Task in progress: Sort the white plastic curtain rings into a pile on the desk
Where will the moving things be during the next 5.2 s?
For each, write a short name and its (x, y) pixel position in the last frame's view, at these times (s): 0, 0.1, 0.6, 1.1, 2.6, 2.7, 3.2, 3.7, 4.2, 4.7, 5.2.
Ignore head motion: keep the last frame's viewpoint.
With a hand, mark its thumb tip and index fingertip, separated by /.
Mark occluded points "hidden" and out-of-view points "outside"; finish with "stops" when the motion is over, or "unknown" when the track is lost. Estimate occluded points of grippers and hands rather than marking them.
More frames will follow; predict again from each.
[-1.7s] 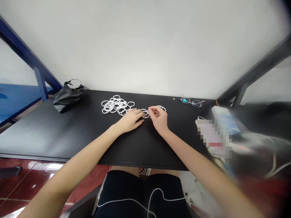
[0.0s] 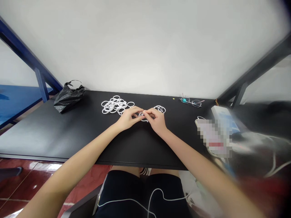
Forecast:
white plastic curtain ring: (140, 113) (139, 113) (130, 112) (131, 112) hidden hidden hidden hidden hidden hidden hidden
white plastic curtain ring: (145, 118) (145, 118) (145, 118) (146, 115) (137, 113) (135, 115) (135, 113) (136, 109) (130, 110) (130, 111) hidden
left hand: (145, 117)/(146, 113) (143, 115)/(144, 111) (129, 109)/(129, 107) (132, 107)/(131, 104) (140, 108)/(141, 112) (142, 113)/(140, 113) (140, 112)/(139, 116) (140, 112)/(139, 106) (133, 111)/(133, 108) (134, 111)/(134, 108) (142, 117)/(146, 111)
right hand: (144, 113)/(143, 115) (144, 113)/(143, 113) (142, 120)/(142, 118) (143, 117)/(143, 115) (141, 117)/(139, 117) (141, 117)/(139, 118) (140, 117)/(140, 119) (147, 110)/(146, 109) (148, 116)/(148, 112) (153, 114)/(148, 112) (146, 114)/(143, 112)

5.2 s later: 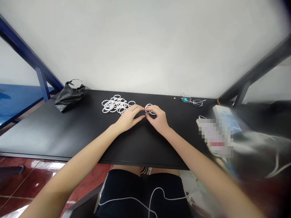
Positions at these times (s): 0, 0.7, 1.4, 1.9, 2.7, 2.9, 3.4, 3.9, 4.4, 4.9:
white plastic curtain ring: (149, 108) (142, 113) (140, 112) (140, 110) (139, 111) (139, 111) (135, 106) (134, 111) (134, 111) hidden
white plastic curtain ring: hidden hidden hidden hidden hidden hidden (153, 110) (152, 112) (149, 110) (145, 110)
white plastic curtain ring: hidden hidden hidden hidden hidden hidden (153, 112) (152, 114) (148, 114) (144, 119)
left hand: (144, 116)/(147, 110) (144, 114)/(137, 115) (144, 110)/(135, 114) (145, 114)/(145, 108) (144, 114)/(145, 109) (144, 115)/(144, 109) (140, 110)/(137, 102) (138, 114)/(136, 108) (140, 115)/(139, 108) (145, 118)/(145, 113)
right hand: (147, 113)/(145, 112) (142, 118)/(140, 115) (143, 116)/(143, 111) (145, 113)/(145, 111) (145, 113)/(145, 112) (145, 112)/(145, 112) (148, 115)/(149, 109) (150, 114)/(147, 113) (149, 113)/(146, 112) (145, 113)/(145, 112)

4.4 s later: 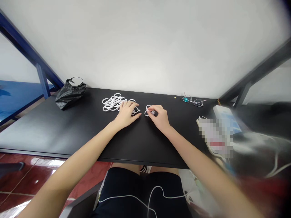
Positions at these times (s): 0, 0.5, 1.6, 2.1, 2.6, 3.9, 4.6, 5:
white plastic curtain ring: (150, 109) (145, 109) (152, 104) (144, 108) (144, 110) (141, 109) (137, 111) (136, 110)
white plastic curtain ring: (148, 113) (144, 118) (144, 122) stops
left hand: (140, 113)/(140, 106) (145, 116)/(146, 112) (145, 118)/(145, 115) (144, 109)/(146, 109) (145, 109)/(142, 112) (144, 108)/(140, 107) (138, 109)/(136, 110) (137, 110)/(136, 109)
right hand: (149, 112)/(147, 111) (145, 112)/(146, 111) (150, 106)/(152, 105) (144, 114)/(143, 112) (148, 107)/(147, 107) (147, 109)/(148, 110) (140, 121)/(141, 115) (139, 125)/(139, 119)

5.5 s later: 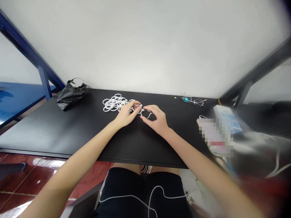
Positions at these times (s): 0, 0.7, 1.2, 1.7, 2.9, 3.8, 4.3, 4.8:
white plastic curtain ring: (145, 114) (146, 118) (145, 118) (138, 114) (138, 113) (138, 110) stops
pile of white curtain rings: (118, 103) (118, 103) (118, 103) (118, 103) (118, 103) (124, 106) (124, 105) (128, 107)
left hand: (141, 108)/(141, 104) (144, 111)/(144, 110) (144, 111)/(143, 110) (143, 109)/(142, 110) (143, 112)/(141, 114) (121, 96)/(120, 98) (120, 97)/(118, 95) (127, 103)/(124, 97)
right hand: (143, 116)/(142, 109) (145, 117)/(145, 115) (148, 115)/(146, 114) (144, 115)/(143, 112) (144, 114)/(143, 114) stops

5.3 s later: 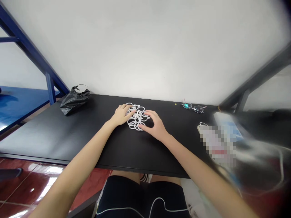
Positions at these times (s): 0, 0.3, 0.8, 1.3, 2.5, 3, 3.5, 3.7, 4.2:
pile of white curtain rings: (137, 117) (143, 119) (144, 122) stops
left hand: (134, 111)/(133, 107) (140, 116)/(140, 111) (134, 121)/(143, 115) (130, 120)/(140, 114) (138, 113)/(136, 115) (136, 107)/(140, 109) (142, 112)/(146, 117) (140, 111)/(146, 115) (142, 109)/(150, 117)
right hand: (140, 125)/(143, 115) (139, 128)/(142, 115) (145, 122)/(146, 114) (147, 124)/(145, 115) (148, 117)/(147, 118) (147, 116)/(148, 115) (144, 118)/(142, 114) (147, 113)/(148, 112) (140, 116)/(139, 116)

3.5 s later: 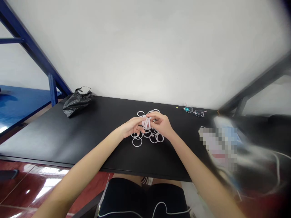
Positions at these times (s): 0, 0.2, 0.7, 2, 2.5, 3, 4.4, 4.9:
bunch of white curtain rings: (146, 123) (145, 121) (147, 119) (148, 121) (146, 123) (148, 122) (141, 125) (115, 114)
left hand: (146, 117)/(150, 121) (145, 116)/(150, 119) (147, 114)/(154, 122) (151, 129)/(151, 136) (145, 130)/(144, 129) (145, 126)/(147, 122) (144, 121)/(142, 127) (114, 116)/(110, 119)
right hand: (149, 123)/(147, 118) (151, 118)/(152, 116) (146, 121)/(143, 120) (149, 128)/(144, 119) (144, 133)/(145, 125) (142, 132)/(143, 128) (141, 129)/(138, 136) (161, 112)/(160, 115)

